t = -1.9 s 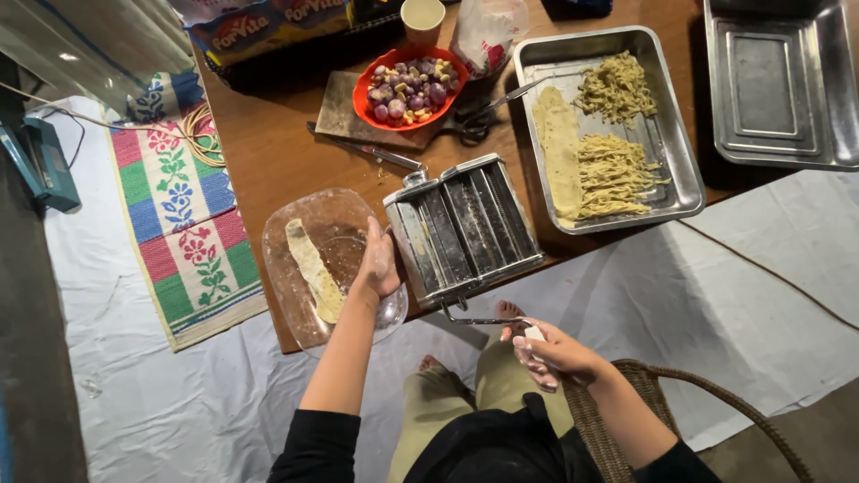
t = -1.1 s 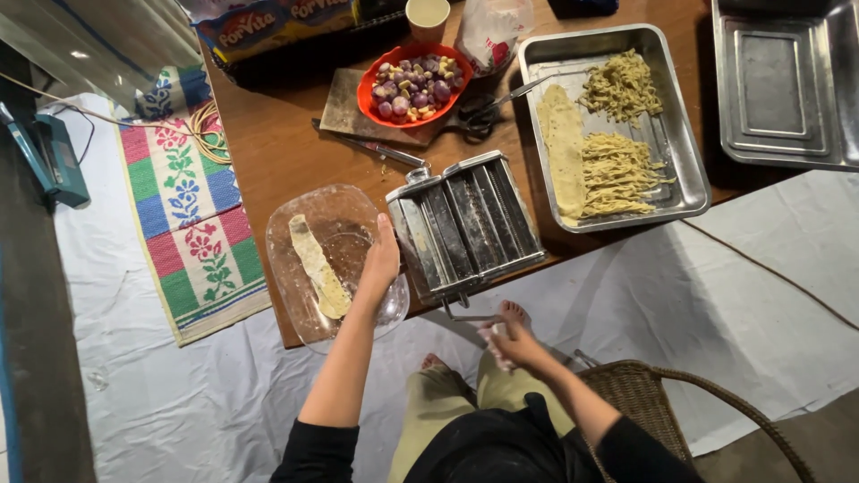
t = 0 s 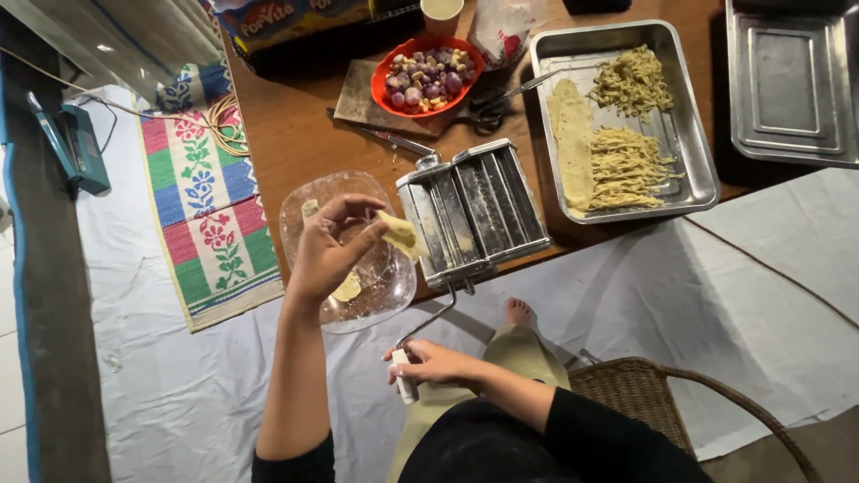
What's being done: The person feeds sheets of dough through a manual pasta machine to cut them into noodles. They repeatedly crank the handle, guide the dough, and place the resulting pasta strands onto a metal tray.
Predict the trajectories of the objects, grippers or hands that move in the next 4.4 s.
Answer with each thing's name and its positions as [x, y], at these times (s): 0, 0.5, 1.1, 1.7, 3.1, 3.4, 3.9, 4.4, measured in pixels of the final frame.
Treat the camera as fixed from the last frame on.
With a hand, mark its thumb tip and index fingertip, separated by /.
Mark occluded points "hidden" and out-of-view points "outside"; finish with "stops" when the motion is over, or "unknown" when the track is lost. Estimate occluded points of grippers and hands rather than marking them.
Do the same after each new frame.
flat yellow dough sheet: [401, 235] [402, 232] [454, 200] [586, 161] [569, 125] [572, 133] stops
left hand: [389, 229]/[385, 208] [395, 207]/[382, 182] [414, 200]/[423, 182] [622, 185]/[610, 183] [599, 185]/[573, 168] [601, 185]/[582, 170] [570, 142]/[567, 119] [343, 251]/[330, 238]
right hand: [393, 368]/[390, 358] [404, 275]/[398, 233] [470, 185]/[448, 177] [587, 121]/[577, 122] [570, 53]/[561, 38] [591, 53]/[584, 34] [566, 109]/[559, 96] [536, 135]/[524, 124]

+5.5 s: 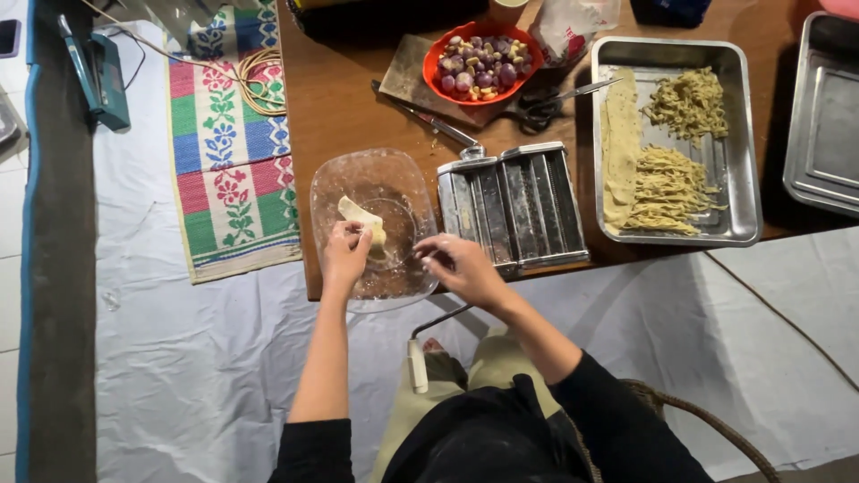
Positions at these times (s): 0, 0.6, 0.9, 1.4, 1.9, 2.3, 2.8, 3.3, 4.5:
long floured dough strip: [362, 224] [379, 243] [411, 233] [426, 216] [399, 231] [385, 232] [391, 225] [426, 201] [463, 174]
short piece of dough: hidden hidden [376, 266] [358, 228] stops
left hand: [370, 231]/[361, 228] [385, 261]/[374, 232] [370, 259]/[368, 244] [372, 250]/[370, 228] [395, 241]/[402, 218] [371, 213]/[397, 209] [337, 198]/[362, 184] [395, 179]/[424, 164] [442, 153]/[467, 137]
right hand: [427, 262]/[417, 249] [397, 256]/[389, 251] [415, 213]/[412, 220] [429, 205]/[429, 201] [403, 223]/[403, 205] [412, 251]/[404, 251] [464, 244]/[456, 236] [479, 224]/[471, 214] [442, 356]/[438, 357]

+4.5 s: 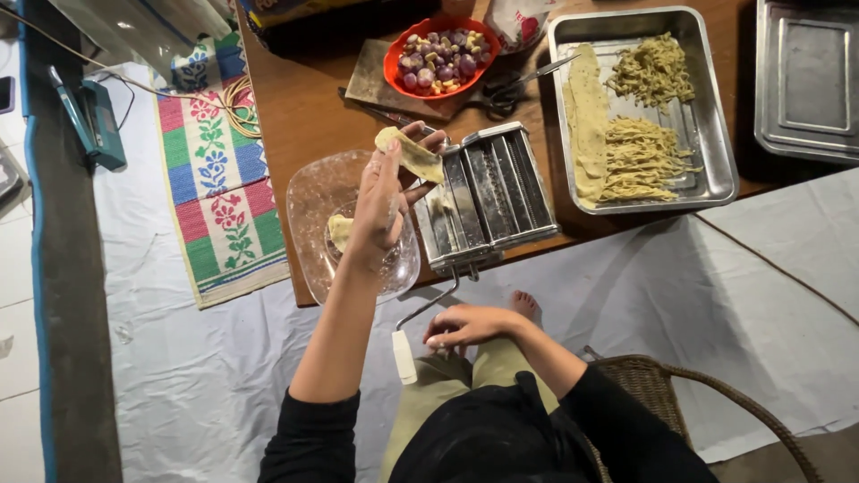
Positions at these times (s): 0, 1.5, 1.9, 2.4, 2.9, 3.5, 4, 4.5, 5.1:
pasta machine crank with white grip: [403, 350] [543, 309] [473, 319] [405, 346] [524, 317] [439, 335] [428, 343] [541, 311] [473, 319]
long floured dough strip: [417, 160] [389, 205] [389, 214] [391, 219] [392, 219] [401, 220] [396, 218] [407, 215] [409, 215]
left hand: [394, 141]/[418, 124] [340, 194]/[361, 178] [336, 211]/[349, 196] [342, 230]/[344, 218] [343, 226]/[347, 213] [353, 227]/[356, 213] [364, 227]/[366, 211] [369, 218]/[372, 206] [370, 223]/[371, 210]
right hand: [427, 343]/[426, 345] [519, 320]/[516, 312] [458, 321]/[463, 319] [385, 356]/[387, 352] [501, 323]/[498, 322] [424, 340]/[431, 333] [402, 358]/[404, 355] [516, 320]/[513, 311] [453, 325]/[470, 313]

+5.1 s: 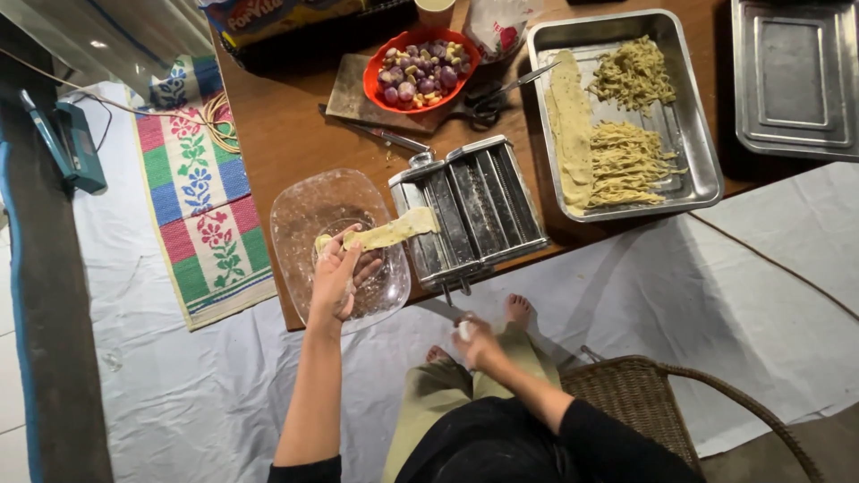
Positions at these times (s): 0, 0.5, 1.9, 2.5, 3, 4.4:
pasta machine crank with white grip: [466, 329] [391, 365] [469, 327] [397, 381] [502, 348] [413, 372]
long floured dough strip: [395, 231] [393, 232] [405, 237] [405, 237] [410, 235] [422, 220]
left hand: [355, 242]/[355, 227] [365, 245]/[362, 227] [371, 260]/[372, 251] [384, 250]/[386, 256] [389, 248]/[389, 240] [371, 255]/[381, 246]
right hand: [446, 336]/[463, 323] [376, 377]/[382, 369] [465, 327]/[466, 321] [379, 396]/[382, 385] [480, 369]/[473, 363] [395, 392]/[392, 378]

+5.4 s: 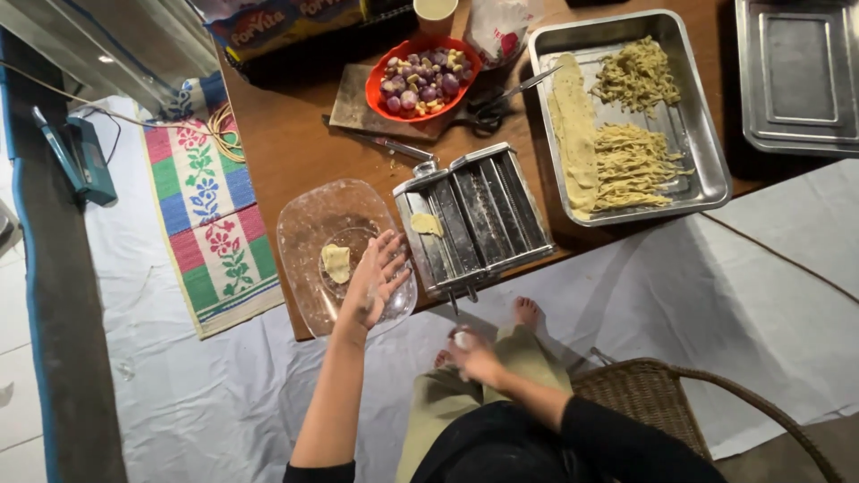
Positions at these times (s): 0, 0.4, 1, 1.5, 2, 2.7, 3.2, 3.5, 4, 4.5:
pasta machine crank with white grip: [462, 338] [399, 380] [540, 333] [483, 336] [403, 371] [475, 360] [539, 328] stops
long floured dough strip: [427, 224] [427, 224] [427, 224] [427, 224] hidden hidden [409, 269] [422, 275] [436, 231] [513, 204]
left hand: [370, 240]/[389, 234] [370, 236]/[397, 232] [380, 221]/[419, 220] [372, 219]/[416, 214] [390, 217]/[419, 227] [408, 253]/[405, 261] [408, 274]/[404, 247] [427, 269]/[425, 245] [429, 184]/[427, 164] [528, 188]/[527, 175]
right hand: [455, 339]/[456, 334] [386, 397]/[388, 383] [517, 341]/[511, 338] [473, 338]/[468, 335] [378, 387]/[378, 389] [454, 380]/[442, 384] [525, 318]/[514, 315] [507, 284]/[501, 276] [447, 265]/[435, 273] [526, 171]/[507, 160]

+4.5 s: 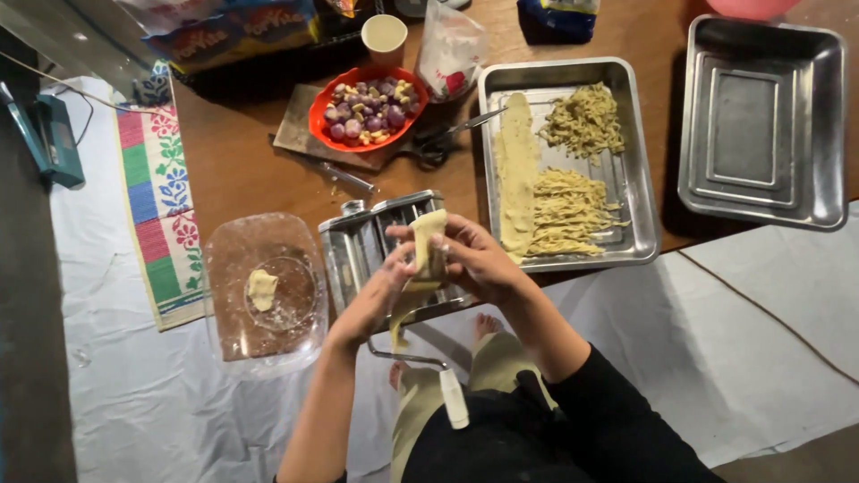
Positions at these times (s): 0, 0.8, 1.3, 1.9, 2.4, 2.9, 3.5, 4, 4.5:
long floured dough strip: [421, 262] [549, 206] [528, 178] [515, 167] [521, 164] stops
short piece of dough: [262, 290] [262, 290] [262, 290] [262, 290] [262, 290] [271, 290] [280, 290] [271, 323] [277, 359]
left hand: [419, 261]/[435, 236] [551, 240]/[551, 228] [539, 236]/[524, 224] [535, 233]/[513, 211] [524, 200]/[519, 170] [288, 238]/[283, 223] [289, 288]/[275, 275] [265, 315]/[264, 288] [262, 346]/[269, 306]
right hand: [427, 237]/[412, 222] [575, 130]/[576, 134] [525, 91]/[529, 88] [536, 91]/[537, 74] [526, 106]/[529, 87] [436, 166]/[432, 145] [375, 233]/[367, 216] [298, 326]/[289, 299] [287, 347]/[294, 350]

